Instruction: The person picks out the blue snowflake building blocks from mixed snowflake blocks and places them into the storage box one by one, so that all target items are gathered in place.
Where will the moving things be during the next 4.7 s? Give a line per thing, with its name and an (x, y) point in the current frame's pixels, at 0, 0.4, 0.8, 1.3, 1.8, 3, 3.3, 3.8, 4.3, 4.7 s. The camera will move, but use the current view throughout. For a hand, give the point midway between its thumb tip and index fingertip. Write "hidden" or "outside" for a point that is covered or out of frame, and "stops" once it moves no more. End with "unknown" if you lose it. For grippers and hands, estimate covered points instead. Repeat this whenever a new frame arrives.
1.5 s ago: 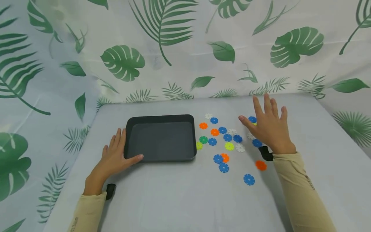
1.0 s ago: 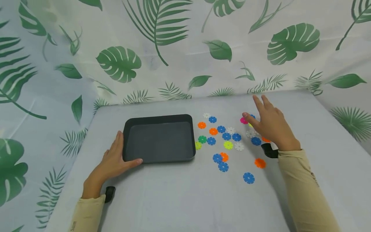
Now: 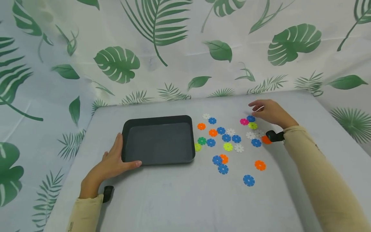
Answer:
blue snowflake block: (251, 119) (251, 119) (250, 119) (251, 118) (252, 118) (227, 108) (222, 108) (213, 109) (201, 110) (190, 114)
right hand: (256, 110) (255, 116) (256, 119) (256, 118) (259, 114) (236, 105) (231, 104) (223, 106) (211, 108) (200, 110)

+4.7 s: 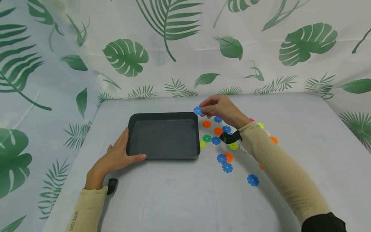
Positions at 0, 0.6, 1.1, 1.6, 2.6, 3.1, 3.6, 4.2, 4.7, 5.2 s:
blue snowflake block: (198, 111) (181, 111) (166, 113) (157, 115) (141, 119) (140, 121) (140, 124) stops
right hand: (207, 108) (190, 108) (175, 110) (166, 113) (150, 116) (150, 119) (150, 121) (150, 122) (150, 121) (148, 117)

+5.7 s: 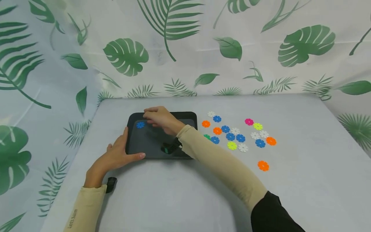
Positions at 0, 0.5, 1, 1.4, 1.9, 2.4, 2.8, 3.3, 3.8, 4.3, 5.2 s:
blue snowflake block: (217, 119) (217, 119) (217, 119) (217, 119) (217, 119) (217, 119) (217, 119) (217, 119) (217, 119) (217, 117) (199, 109)
right hand: (150, 113) (159, 111) (173, 108) (187, 105) (200, 105) (212, 110) (219, 113) (222, 117) (223, 118) (224, 115) (206, 107)

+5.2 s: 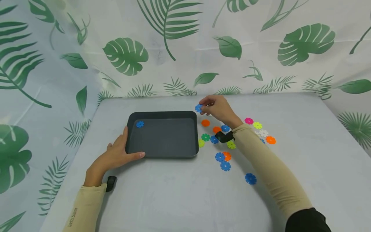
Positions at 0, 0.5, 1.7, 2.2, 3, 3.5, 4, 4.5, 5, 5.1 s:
blue snowflake block: (199, 108) (187, 108) (161, 115) (152, 118) (142, 121) (136, 125) (136, 130) stops
right hand: (206, 106) (195, 106) (169, 113) (160, 115) (150, 120) (146, 123) (146, 127) (146, 129) stops

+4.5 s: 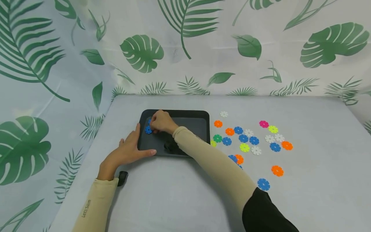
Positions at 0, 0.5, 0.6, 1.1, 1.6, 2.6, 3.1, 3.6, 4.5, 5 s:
right hand: (158, 127) (159, 128) (159, 128) (157, 124) (162, 120) (175, 120) (185, 118) (200, 115) (220, 116) (230, 120)

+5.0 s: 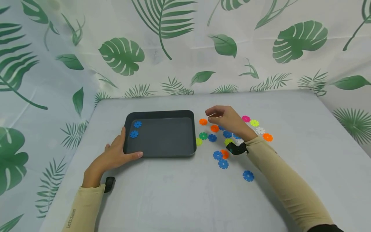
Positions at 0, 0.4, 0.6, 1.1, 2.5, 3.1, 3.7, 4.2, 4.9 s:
blue snowflake block: (223, 128) (223, 128) (223, 128) (223, 126) (222, 124) (215, 116) (198, 115) (186, 117) (169, 118)
right hand: (213, 117) (219, 120) (221, 122) (225, 125) (228, 121) (222, 114) (206, 112) (194, 114) (176, 116)

